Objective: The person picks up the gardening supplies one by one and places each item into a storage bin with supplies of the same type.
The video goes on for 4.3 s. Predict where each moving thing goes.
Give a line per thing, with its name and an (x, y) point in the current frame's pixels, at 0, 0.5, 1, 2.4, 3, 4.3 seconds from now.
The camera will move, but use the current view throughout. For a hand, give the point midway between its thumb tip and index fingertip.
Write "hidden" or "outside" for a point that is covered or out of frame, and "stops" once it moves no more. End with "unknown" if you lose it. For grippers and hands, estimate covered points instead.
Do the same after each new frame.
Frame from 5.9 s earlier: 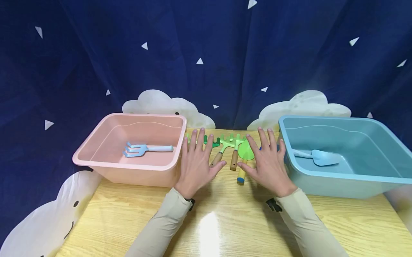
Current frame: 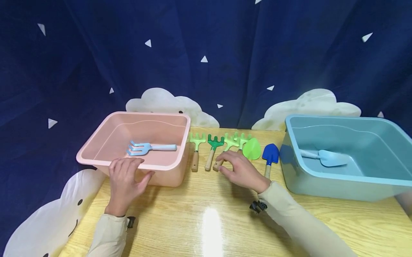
right hand: (218, 164) (213, 166) (210, 161) (197, 155) stops

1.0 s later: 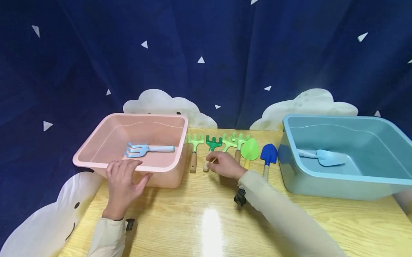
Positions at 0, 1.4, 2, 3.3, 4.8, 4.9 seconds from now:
light green toy rake with wooden handle: (194, 152) (194, 152) (194, 152) (194, 152) (202, 140) (202, 139)
right hand: (208, 162) (195, 156) (195, 155) (196, 156) (207, 148) (207, 147)

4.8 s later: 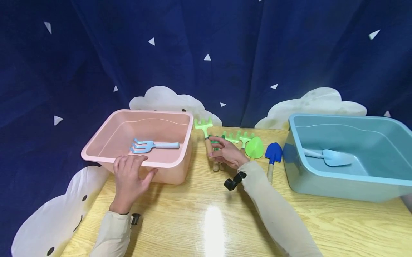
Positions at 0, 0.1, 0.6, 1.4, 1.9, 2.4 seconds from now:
light green toy rake with wooden handle: (207, 137) (207, 136) (209, 131) (207, 123) (190, 115) (179, 111)
right hand: (211, 146) (212, 145) (215, 140) (212, 134) (198, 127) (189, 121)

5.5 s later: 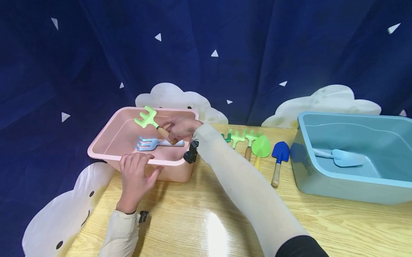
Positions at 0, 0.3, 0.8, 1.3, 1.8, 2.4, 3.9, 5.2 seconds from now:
light green toy rake with wooden handle: (156, 126) (161, 157) stops
right hand: (167, 133) (170, 125) (181, 118) (203, 123) (214, 131) (223, 145) (224, 157) (220, 154)

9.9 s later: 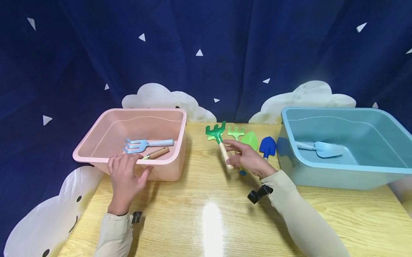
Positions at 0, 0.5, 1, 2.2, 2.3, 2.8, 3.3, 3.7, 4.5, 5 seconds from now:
dark green toy rake with pale handle: (221, 144) (220, 144) (217, 142) (215, 129) (214, 129) (212, 132) (210, 126) (200, 120) (163, 124) (155, 126)
right hand: (227, 150) (226, 150) (223, 148) (221, 136) (221, 136) (219, 140) (217, 134) (207, 128) (173, 132) (163, 134)

